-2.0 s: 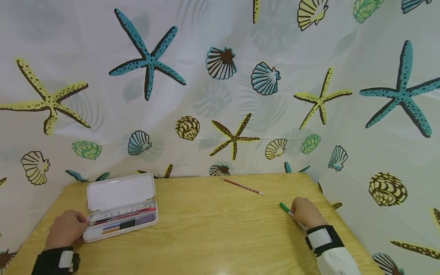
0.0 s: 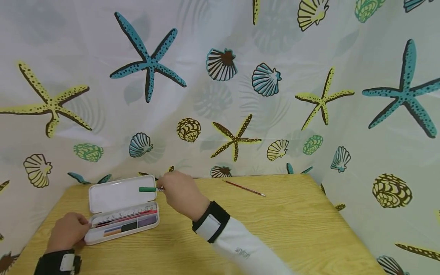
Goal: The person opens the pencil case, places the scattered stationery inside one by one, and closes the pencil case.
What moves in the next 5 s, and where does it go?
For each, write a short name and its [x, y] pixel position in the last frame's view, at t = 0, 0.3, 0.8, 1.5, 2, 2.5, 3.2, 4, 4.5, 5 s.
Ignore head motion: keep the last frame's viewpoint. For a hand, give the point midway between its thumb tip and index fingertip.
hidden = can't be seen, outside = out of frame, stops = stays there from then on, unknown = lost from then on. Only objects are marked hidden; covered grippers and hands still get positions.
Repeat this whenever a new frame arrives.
green and white marker: [155, 189] [141, 194] [130, 210] [127, 214] stops
right hand: [166, 187] [152, 193] [141, 205] [138, 208] [140, 210] [138, 210] [139, 215] [141, 197] [163, 177] [192, 166]

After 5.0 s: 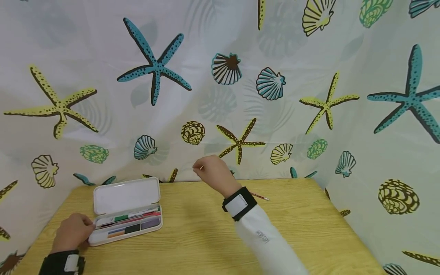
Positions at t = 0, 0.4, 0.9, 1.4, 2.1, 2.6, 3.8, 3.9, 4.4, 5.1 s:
red pencil: [253, 194] [253, 194] [253, 194] [253, 194] [246, 192] [246, 193] [238, 180] [237, 178] [226, 174] [202, 179]
right hand: [196, 168] [217, 167] [236, 170] [243, 181] [246, 190] [248, 190] [243, 179] [241, 178] [231, 173] [210, 178]

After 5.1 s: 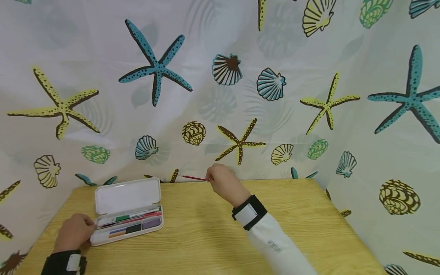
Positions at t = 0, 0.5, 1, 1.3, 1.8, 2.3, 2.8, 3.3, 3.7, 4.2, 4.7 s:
red pencil: [203, 180] [178, 187] [151, 201] [139, 214] [135, 219] [131, 220] [129, 220] stops
right hand: [211, 178] [190, 184] [168, 196] [156, 206] [151, 212] [147, 214] [146, 214] [145, 214] [142, 215] [139, 217] [150, 190]

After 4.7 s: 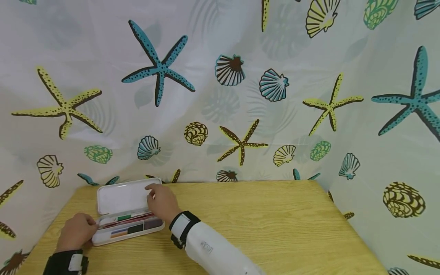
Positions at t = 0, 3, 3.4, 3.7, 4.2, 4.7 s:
white pencil case: [129, 215] [127, 225] stops
right hand: [152, 190] [159, 207] [159, 211] [159, 214] stops

